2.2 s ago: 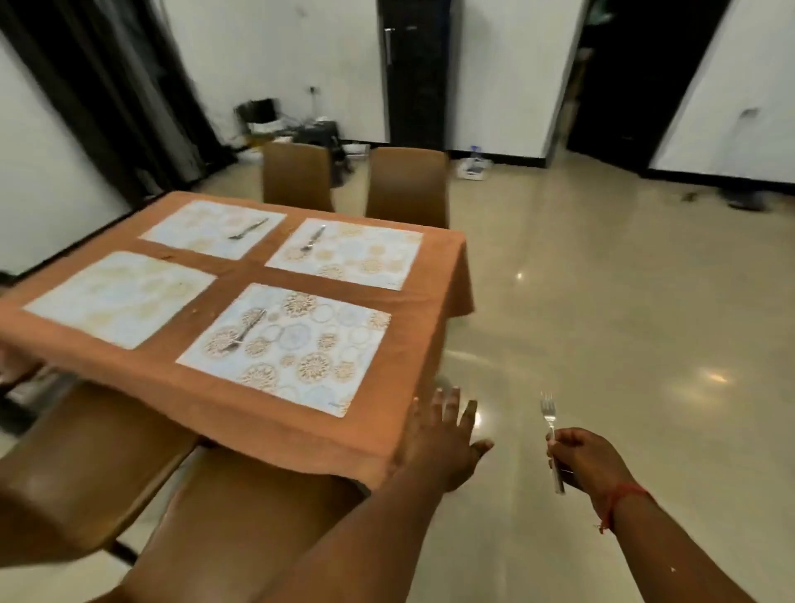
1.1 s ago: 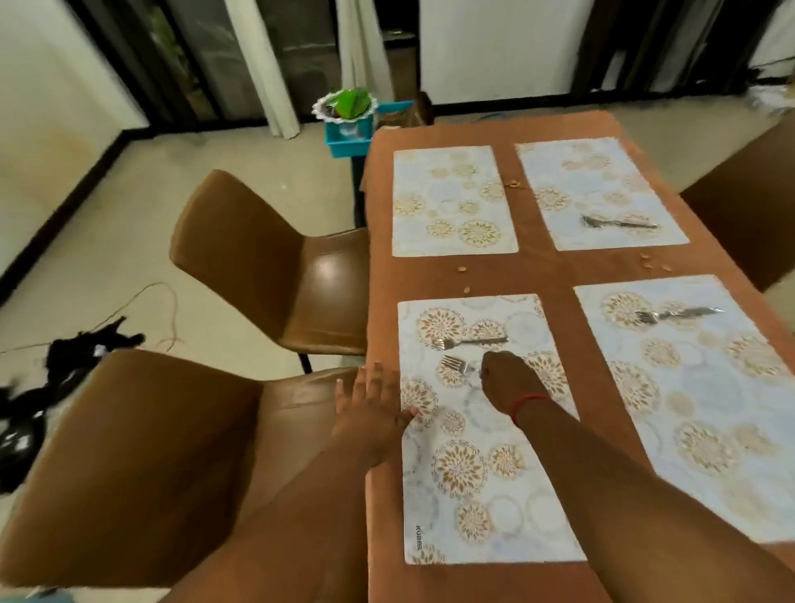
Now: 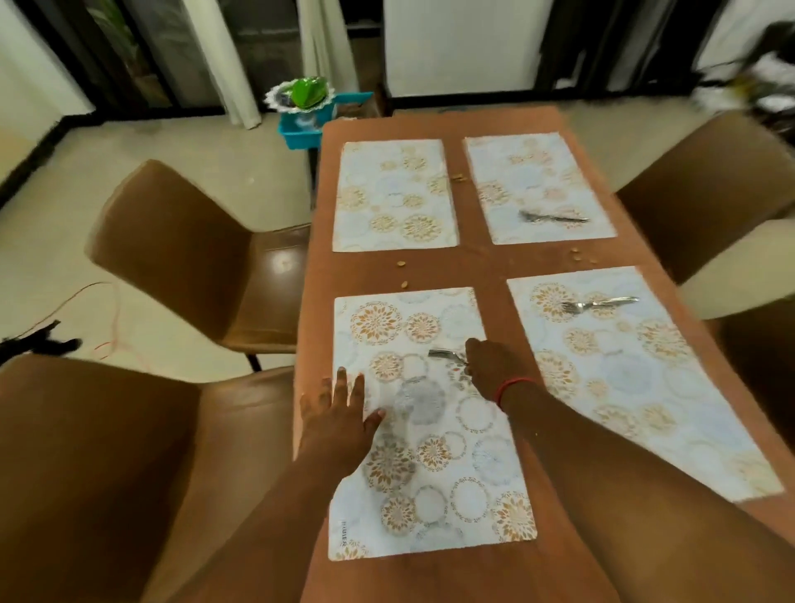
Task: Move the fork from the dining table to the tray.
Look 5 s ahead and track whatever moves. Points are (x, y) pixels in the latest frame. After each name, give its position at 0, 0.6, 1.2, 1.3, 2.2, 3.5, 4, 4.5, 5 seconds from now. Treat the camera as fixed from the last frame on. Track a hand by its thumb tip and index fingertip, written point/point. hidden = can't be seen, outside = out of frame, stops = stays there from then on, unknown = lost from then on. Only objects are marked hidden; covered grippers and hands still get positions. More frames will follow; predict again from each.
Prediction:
silver fork: (457, 358) (637, 350) (607, 308) (604, 307) (697, 355) outside outside outside outside
silver fork: (600, 303) (600, 303) (602, 308) (599, 306) (680, 346) hidden hidden hidden hidden
left hand: (383, 405)/(359, 369) (555, 376)/(517, 347) (549, 397)/(497, 379) (559, 399)/(503, 371) (688, 422)/(620, 372) outside outside outside outside
right hand: (474, 362)/(473, 355) (655, 356)/(662, 354) (630, 302)/(615, 294) (626, 303)/(617, 295) (706, 375)/(696, 369) outside outside outside outside

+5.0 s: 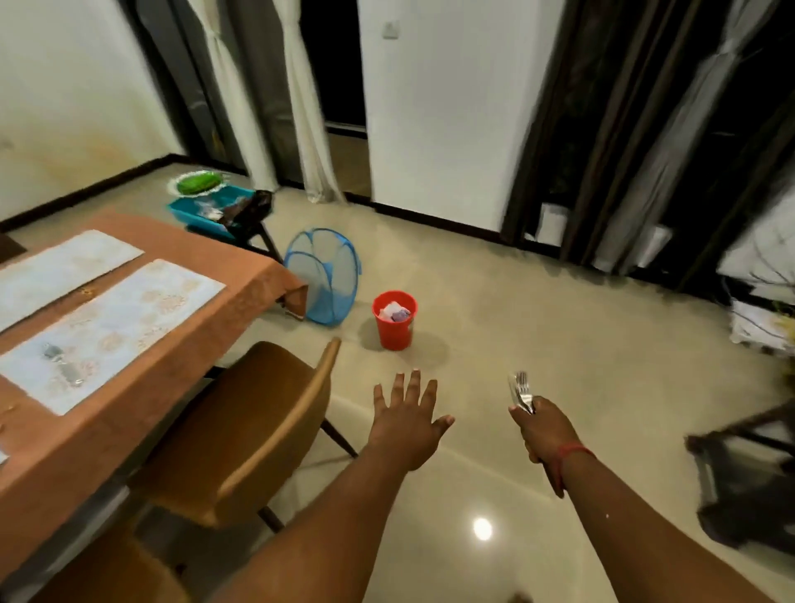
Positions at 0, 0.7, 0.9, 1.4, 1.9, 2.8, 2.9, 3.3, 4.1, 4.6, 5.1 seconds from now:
silver fork: (527, 402) (311, 249) (254, 260) (100, 309) (27, 342) (146, 271) (184, 253) (326, 193) (421, 146) (368, 106) (292, 99)
silver fork: (63, 366) (63, 366) (63, 366) (63, 366) (63, 366) (121, 249) hidden hidden hidden hidden hidden
left hand: (447, 415)/(430, 377) (274, 283)/(245, 281) (222, 288)/(189, 293) (126, 348)/(87, 375) (121, 349)/(104, 405) (152, 313)/(113, 337) (173, 302)/(136, 322) (280, 208)/(255, 208) (399, 143)/(384, 143) (354, 103)/(341, 109) (282, 104)/(267, 107)
right hand: (515, 412)/(520, 421) (318, 260)/(318, 261) (263, 269)/(261, 269) (103, 317)/(111, 319) (32, 349)/(43, 348) (136, 266)/(128, 264) (173, 248)/(167, 247) (317, 184)/(316, 184) (413, 144)/(414, 147) (366, 109)/(369, 112) (294, 102)/(299, 103)

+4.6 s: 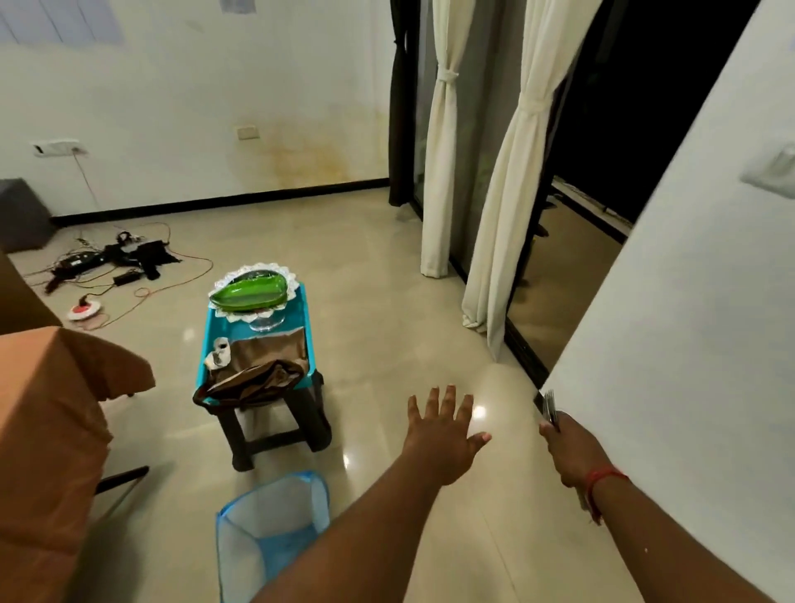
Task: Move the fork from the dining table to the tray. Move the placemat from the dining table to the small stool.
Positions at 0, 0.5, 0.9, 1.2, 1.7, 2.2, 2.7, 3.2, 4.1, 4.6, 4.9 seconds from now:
silver fork: (555, 423) (441, 262) (337, 228) (279, 225) (237, 258) (242, 275) (243, 277) hidden hidden hidden hidden
left hand: (489, 432)/(469, 391) (392, 279)/(371, 267) (303, 244)/(282, 239) (249, 237)/(225, 237) (208, 262)/(183, 273) (228, 277)/(206, 295) (236, 275)/(214, 292) (236, 250)/(215, 273) (187, 148)/(159, 145) (137, 159)/(108, 160) (65, 164)/(31, 169)
right hand: (543, 425)/(545, 441) (439, 270)/(446, 275) (337, 233)/(343, 235) (288, 231)/(287, 229) (250, 258)/(250, 262) (253, 273)/(255, 277) (259, 273)/(257, 279) (257, 252)/(256, 255) (190, 138)/(168, 134) (135, 144)/(113, 140) (66, 158)/(40, 153)

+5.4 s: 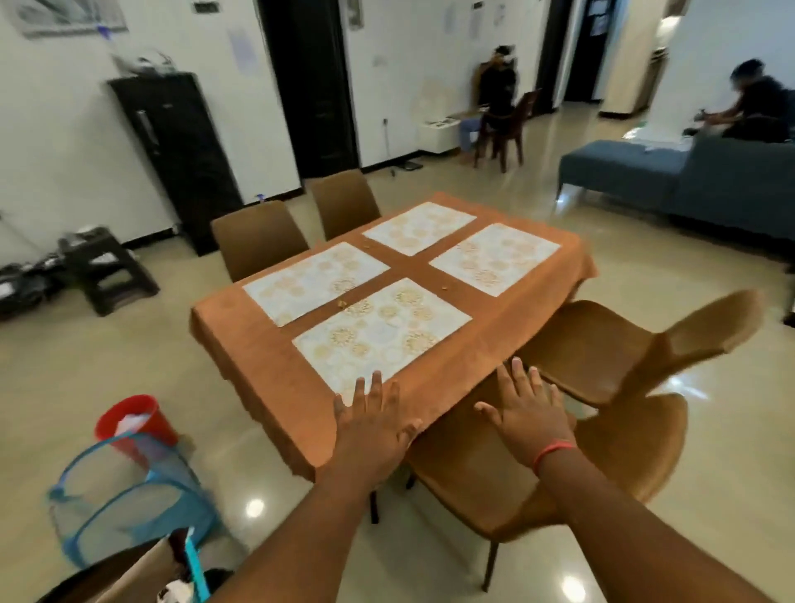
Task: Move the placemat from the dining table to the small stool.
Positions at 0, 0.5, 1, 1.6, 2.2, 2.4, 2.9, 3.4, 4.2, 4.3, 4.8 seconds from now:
white placemat with gold circles: (381, 336) (381, 336) (375, 339) (374, 336) (377, 312) (410, 319) (636, 344) outside outside outside (708, 193)
left hand: (419, 414)/(395, 375) (332, 351)/(315, 345) (312, 347)/(311, 357) (305, 341)/(299, 334) (299, 309)/(295, 300) (337, 298)/(333, 294) (536, 295)/(532, 290) (710, 285)/(696, 277) (744, 208)/(740, 207) (736, 203)/(733, 203) (663, 184)/(659, 184)
right hand: (480, 396)/(502, 360) (399, 322)/(416, 305) (415, 312)/(429, 304) (426, 301)/(445, 299) (457, 286)/(460, 290) (500, 297)/(501, 301) outside outside outside outside (771, 178)/(773, 179)

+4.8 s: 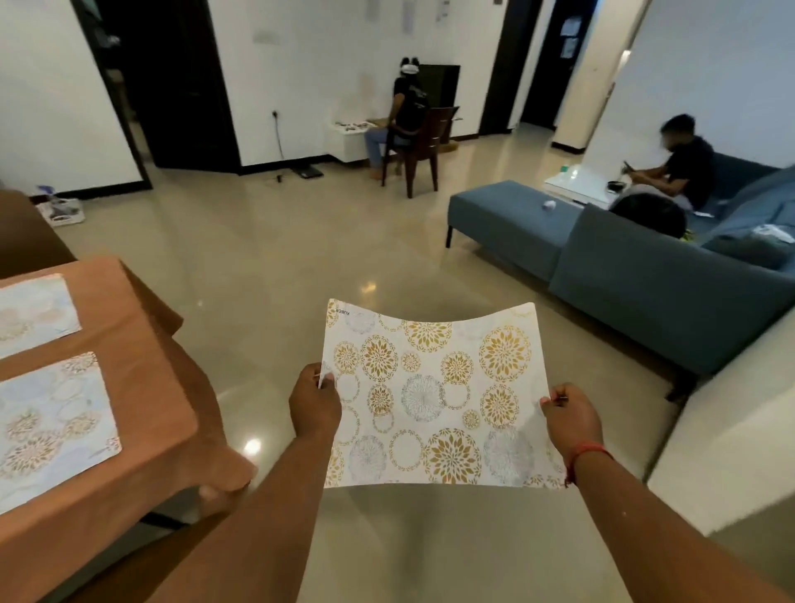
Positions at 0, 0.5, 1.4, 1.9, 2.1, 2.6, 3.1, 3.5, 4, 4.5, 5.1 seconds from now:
white placemat with gold circles: (429, 400) (313, 302) (15, 399) outside outside outside outside outside outside outside outside
left hand: (325, 374)/(328, 367) (220, 311)/(216, 310) outside (44, 481)/(80, 464) (9, 490)/(29, 507) (1, 481)/outside outside outside (29, 451)/(19, 468) outside outside
right hand: (547, 401)/(548, 406) (385, 278)/(388, 279) (22, 314)/(17, 317) outside outside outside outside outside outside outside outside

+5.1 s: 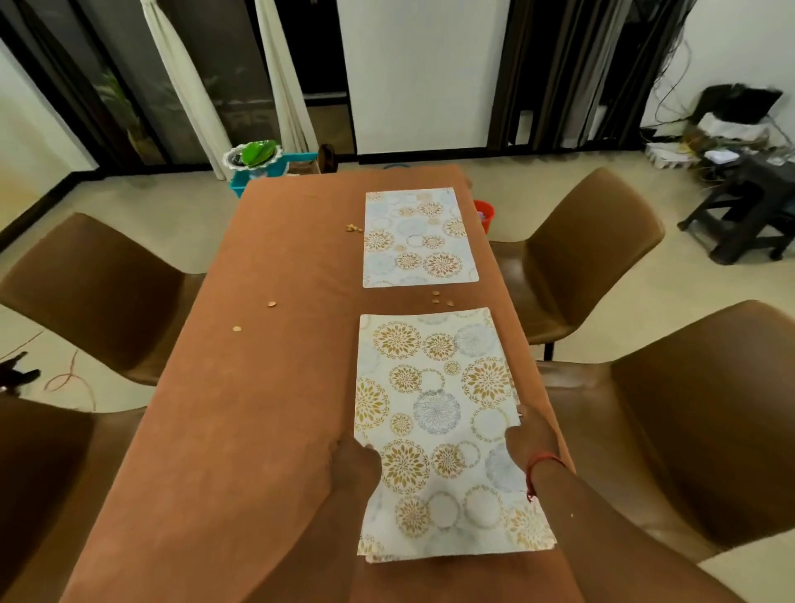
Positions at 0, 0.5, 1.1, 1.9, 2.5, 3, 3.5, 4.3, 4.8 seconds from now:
white placemat with gold circles: (437, 423) (447, 418) (464, 407) outside outside outside outside (685, 116) (542, 109)
left hand: (367, 445)/(348, 436) (375, 445)/(378, 451) (379, 421)/(376, 410) (696, 589)/(712, 583) outside outside outside (662, 129)/(660, 125) (539, 128)/(535, 123)
right hand: (521, 432)/(520, 402) (521, 426)/(525, 406) (557, 431)/(548, 404) outside outside outside outside (710, 114)/(705, 105) (551, 99)/(541, 94)

